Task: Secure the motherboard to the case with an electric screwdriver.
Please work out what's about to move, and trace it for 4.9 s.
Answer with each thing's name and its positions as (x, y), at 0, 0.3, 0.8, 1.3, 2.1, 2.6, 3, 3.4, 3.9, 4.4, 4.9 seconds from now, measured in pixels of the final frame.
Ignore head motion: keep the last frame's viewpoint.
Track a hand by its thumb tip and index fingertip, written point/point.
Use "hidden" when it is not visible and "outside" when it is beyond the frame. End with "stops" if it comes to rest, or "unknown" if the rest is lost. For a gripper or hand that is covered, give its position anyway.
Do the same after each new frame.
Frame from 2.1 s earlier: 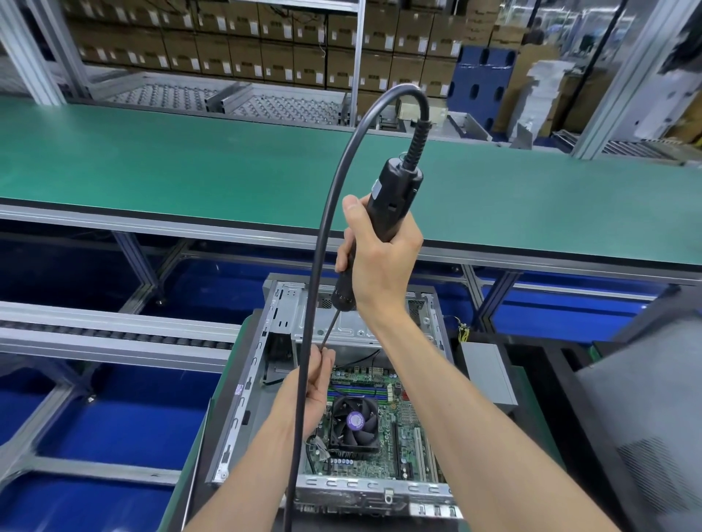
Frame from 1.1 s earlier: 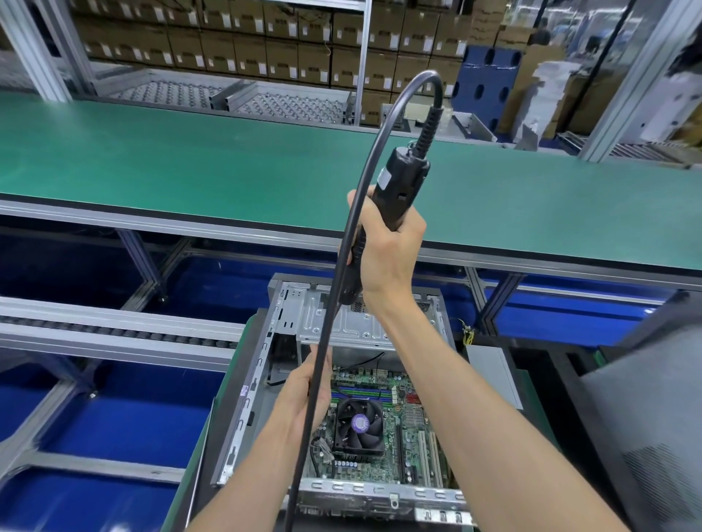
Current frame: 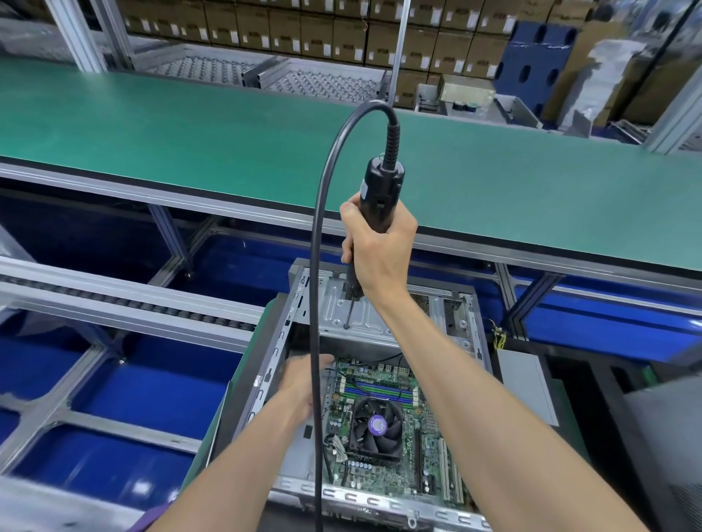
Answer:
black corded electric screwdriver: (375, 215) (368, 227) (355, 251) (354, 264) (356, 264) (353, 266) (360, 266) (363, 262) (373, 253) (376, 254) (381, 250)
left hand: (320, 366)/(332, 361) (321, 372)/(336, 360) (335, 369)/(331, 354) (329, 371)/(330, 355) (328, 370)/(334, 354) (332, 370)/(336, 355) (331, 371)/(330, 356) (327, 366)/(338, 359) (321, 364)/(331, 364) (325, 363)/(334, 362) (327, 356)/(337, 358)
right hand: (347, 204)/(353, 213) (341, 221)/(347, 228) (331, 249)/(336, 254) (331, 262)/(336, 268) (334, 262)/(339, 267) (331, 266)/(334, 268) (339, 264)/(348, 269) (342, 259)/(349, 264) (353, 247)/(360, 249) (356, 248)/(360, 249) (360, 241)/(365, 242)

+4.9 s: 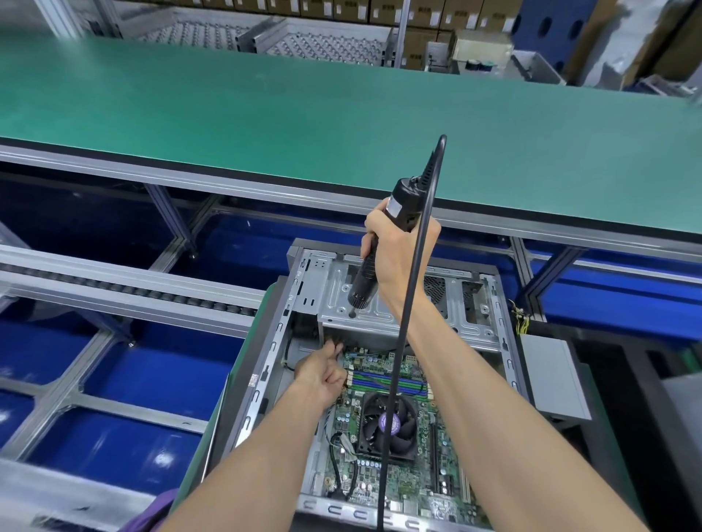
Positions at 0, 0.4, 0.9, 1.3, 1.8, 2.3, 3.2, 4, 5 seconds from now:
black corded electric screwdriver: (392, 228) (399, 227) (403, 225) (405, 222) (401, 223) (401, 225) (363, 241) (359, 248) (354, 248)
left hand: (332, 345)/(343, 346) (330, 344)/(342, 347) (329, 342)/(343, 346) (330, 343)/(344, 346) (327, 348)/(347, 349) (335, 351)/(339, 353) stops
right hand: (366, 218)/(372, 219) (374, 216)/(380, 221) (378, 215)/(387, 222) (379, 212)/(387, 214) (375, 212)/(382, 215) (374, 213)/(380, 218) (337, 239)/(347, 244) (337, 246)/(343, 251) (332, 255)/(326, 256)

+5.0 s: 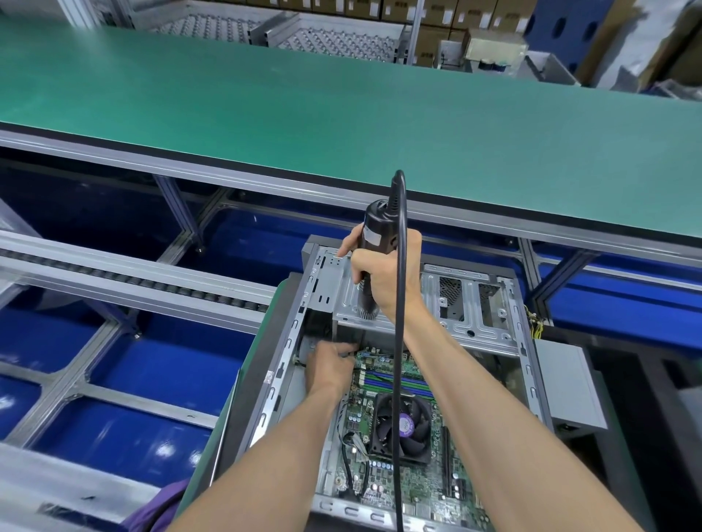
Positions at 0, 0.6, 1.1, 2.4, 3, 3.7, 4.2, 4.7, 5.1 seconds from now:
black corded electric screwdriver: (376, 247) (377, 249) (376, 247) (419, 218) (570, 267) (605, 348) (609, 346) (624, 336) (606, 329)
left hand: (349, 354)/(353, 339) (348, 348)/(351, 333) (347, 352)/(351, 339) (334, 352)/(342, 350) (336, 342)/(356, 350) (353, 393)/(381, 350) (360, 392)/(392, 352) (370, 357)/(373, 360) (359, 350)/(368, 350)
right hand: (353, 254)/(348, 254) (352, 257)/(347, 256) (351, 255)/(348, 254) (380, 215)/(382, 214) (518, 244)/(539, 242) (576, 319)/(584, 313) (584, 318)/(594, 312) (602, 308)/(611, 301) (585, 299)/(595, 293)

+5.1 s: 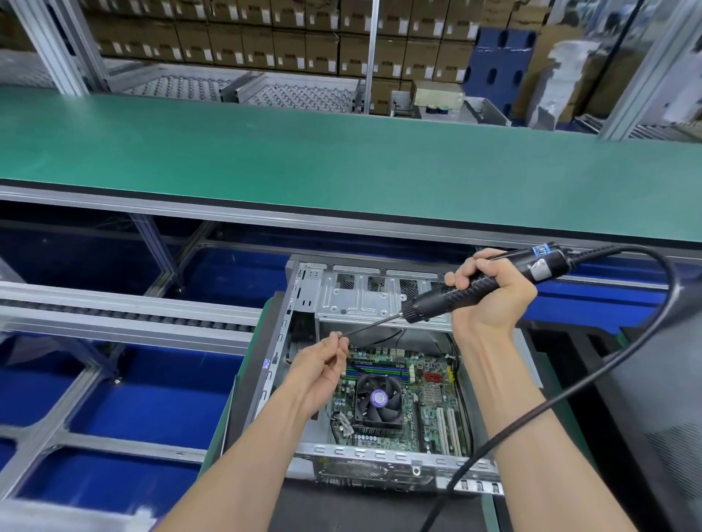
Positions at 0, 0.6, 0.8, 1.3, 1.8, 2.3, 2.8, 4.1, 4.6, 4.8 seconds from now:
black corded electric screwdriver: (488, 282) (480, 286) (479, 271) (385, 286) (369, 290) (358, 293) (340, 294) (343, 291) (468, 291) (515, 298)
left hand: (337, 337)/(344, 337) (328, 334)/(332, 328) (331, 333)/(339, 330) (321, 368)/(327, 363) (320, 381)/(336, 377) (319, 382)/(335, 378) (321, 378)/(328, 373) (319, 380)/(329, 377) (324, 335)/(341, 336) (333, 333)/(350, 329)
right hand: (473, 264)/(480, 261) (462, 264)/(471, 266) (457, 252)/(467, 252) (360, 288)/(360, 281) (346, 295)/(345, 286) (335, 299)/(335, 295) (319, 303)/(313, 294) (325, 309)/(315, 303) (440, 286)/(449, 276) (493, 291)/(505, 280)

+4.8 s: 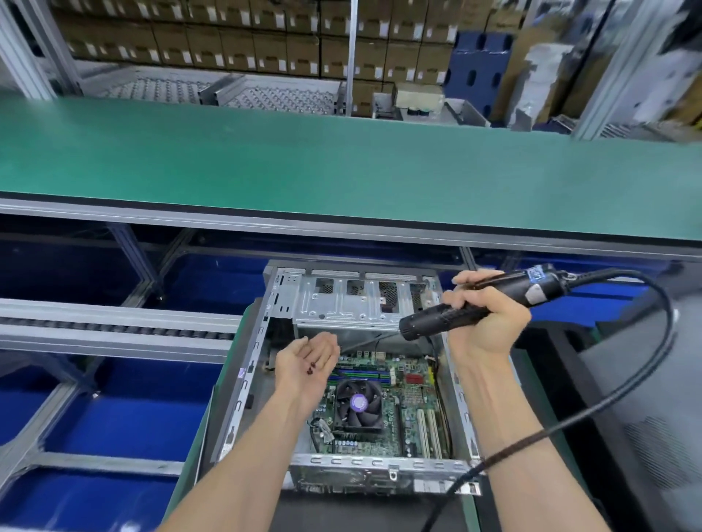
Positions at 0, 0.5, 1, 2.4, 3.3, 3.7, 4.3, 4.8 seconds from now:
black corded electric screwdriver: (485, 301) (475, 315) (489, 313) (494, 314) (485, 315) stops
left hand: (311, 339)/(328, 335) (327, 372)/(338, 340) (323, 350)/(340, 349) (339, 350)/(340, 345) (332, 338)/(337, 342) (328, 339)/(331, 339) stops
right hand: (463, 294)/(475, 283) (458, 305)/(470, 292) (472, 302)/(482, 293) (478, 303)/(488, 294) (467, 304)/(480, 294) stops

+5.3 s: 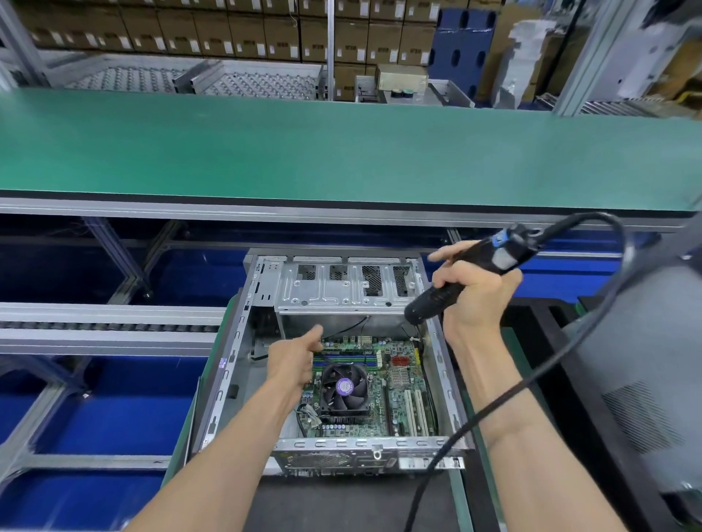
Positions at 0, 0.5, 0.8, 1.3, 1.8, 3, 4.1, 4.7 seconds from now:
black corded electric screwdriver: (472, 272) (432, 292) (433, 291) (407, 287) (407, 284) (541, 313) (543, 319) (539, 321)
left hand: (322, 330)/(322, 347) (346, 357)/(332, 367) (346, 357)/(332, 366) (346, 357)/(331, 367) (345, 359)/(330, 368) (338, 316)/(365, 318) (367, 332)/(370, 337) (366, 331)/(370, 332)
right hand: (439, 275)/(449, 265) (404, 302)/(402, 291) (405, 301)/(404, 291) (385, 304)/(378, 293) (387, 301)/(379, 290) (526, 305)/(538, 289) (527, 309)/(541, 297) (528, 311)/(539, 298)

